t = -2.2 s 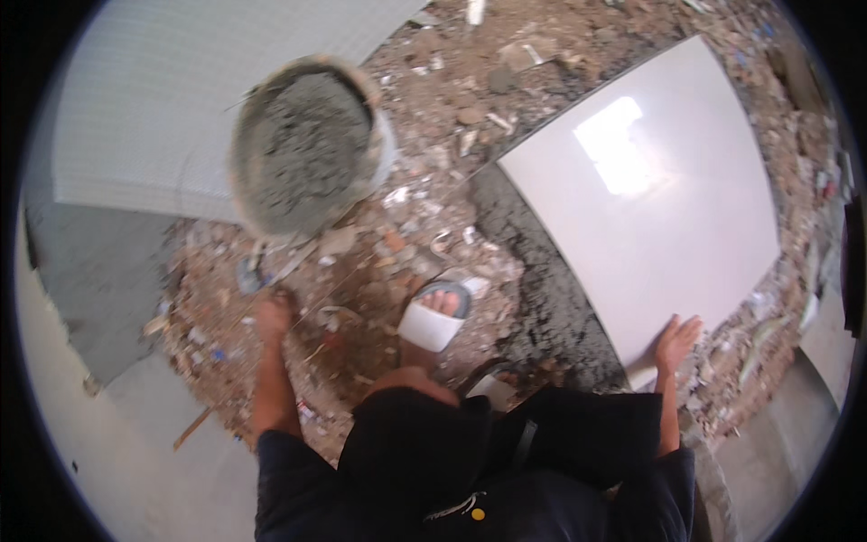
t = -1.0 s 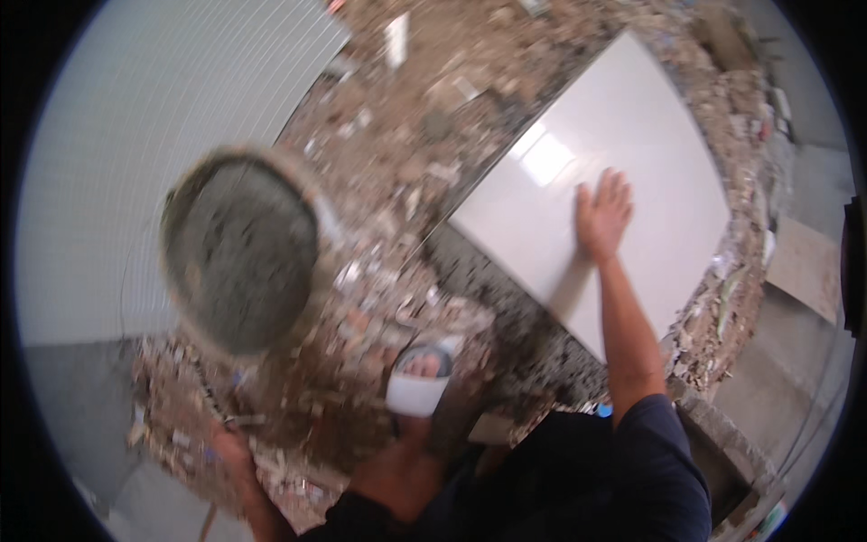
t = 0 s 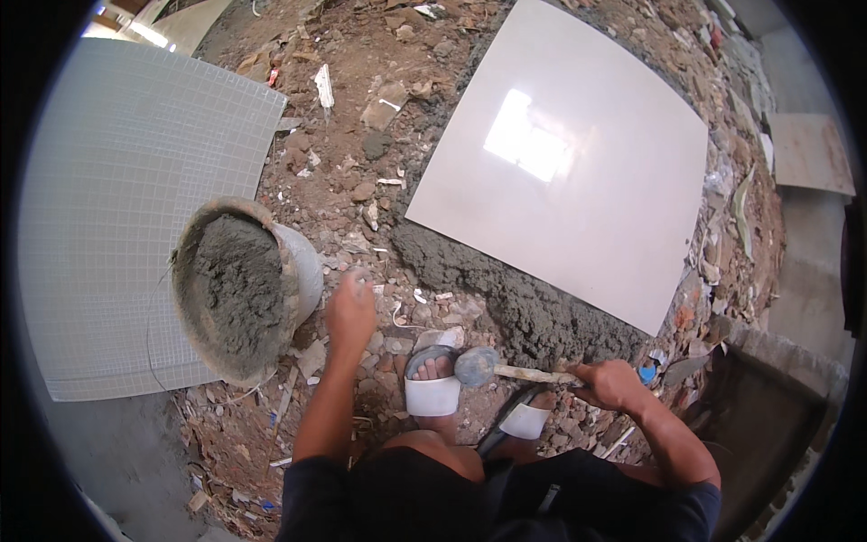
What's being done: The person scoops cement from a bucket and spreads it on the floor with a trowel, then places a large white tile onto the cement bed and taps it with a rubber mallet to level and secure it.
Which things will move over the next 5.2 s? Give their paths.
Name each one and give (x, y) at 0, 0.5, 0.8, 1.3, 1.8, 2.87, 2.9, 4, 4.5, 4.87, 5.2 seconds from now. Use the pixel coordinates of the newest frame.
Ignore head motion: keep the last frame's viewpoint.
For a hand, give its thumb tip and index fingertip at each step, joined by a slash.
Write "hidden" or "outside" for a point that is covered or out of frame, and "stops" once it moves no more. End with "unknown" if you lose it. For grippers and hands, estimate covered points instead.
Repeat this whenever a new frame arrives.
rubber mallet with wooden handle: (515, 371) (516, 368) (520, 364) (602, 210) (630, 81) (654, 76) (650, 82) (598, 41) (616, 72) (595, 157) (559, 167)
left hand: (372, 285)/(356, 272) (401, 262)/(383, 243) (395, 258)/(379, 245) (491, 187)/(468, 150) unknown
right hand: (574, 391)/(569, 370) (567, 383)/(570, 368) (566, 387)/(565, 366) (615, 271)/(620, 278) (613, 135)/(613, 153) (619, 127)/(617, 143) (622, 126)/(619, 142) (586, 77)/(594, 100) (603, 133)/(600, 152) (581, 214)/(586, 222) (563, 226)/(571, 232)

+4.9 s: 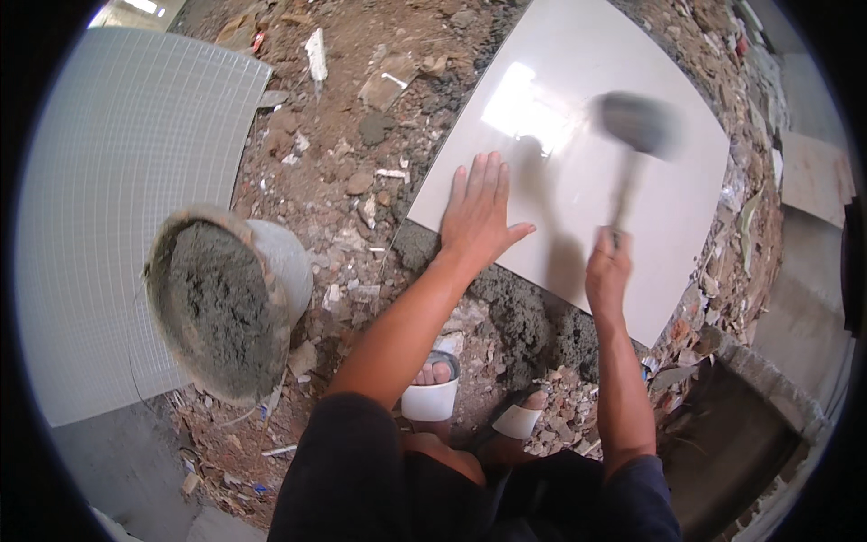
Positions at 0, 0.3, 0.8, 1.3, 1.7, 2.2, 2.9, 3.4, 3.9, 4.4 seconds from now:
rubber mallet with wooden handle: (627, 171) (586, 173) (592, 174) (584, 161) (625, 155) (625, 154) (662, 282) (699, 250) (670, 247) (641, 285)
right hand: (602, 229)/(604, 234) (581, 238)/(587, 242) (582, 235)/(583, 244) (589, 221)/(589, 230) (589, 211)/(586, 222) (598, 218)/(593, 235) (637, 324)/(640, 326) (679, 286)/(675, 291) (645, 307)/(641, 310) (625, 331)/(622, 339)

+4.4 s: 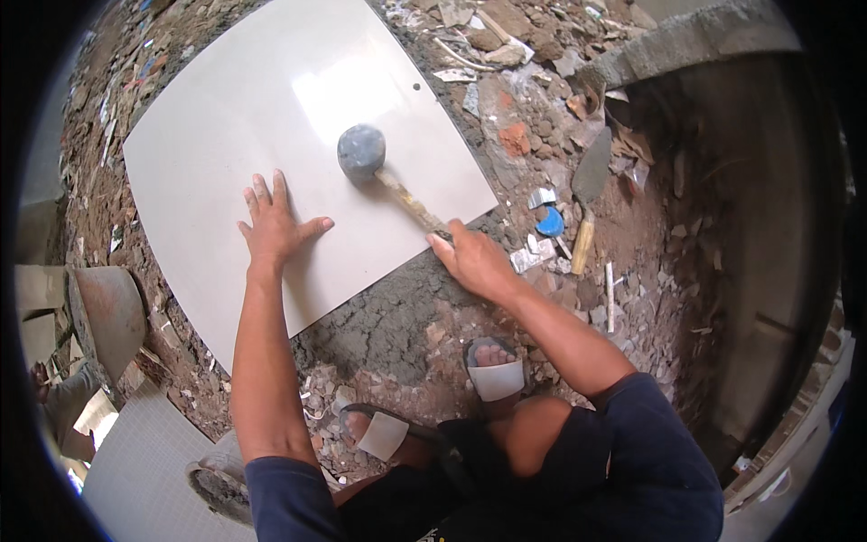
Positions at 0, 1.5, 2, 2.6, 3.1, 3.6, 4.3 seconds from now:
rubber mallet with wooden handle: (396, 190) (229, 72) (235, 112) (261, 119) (286, 173) (266, 171) (265, 119)
right hand: (433, 240)/(455, 239) (254, 111)/(284, 105) (253, 147)/(287, 153) (287, 155)/(319, 161) (313, 230)/(336, 227) (314, 249)/(337, 255) (357, 209)/(394, 185)

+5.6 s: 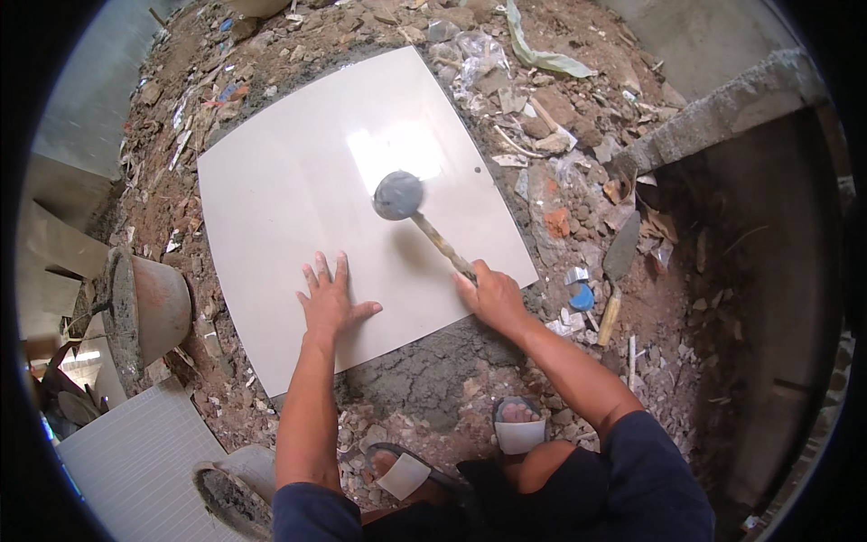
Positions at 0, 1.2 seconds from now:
rubber mallet with wooden handle: (428, 229) (389, 135)
left hand: (378, 313)/(337, 255) (358, 266)/(313, 225)
right hand: (455, 278)/(473, 272) (414, 199)/(434, 202)

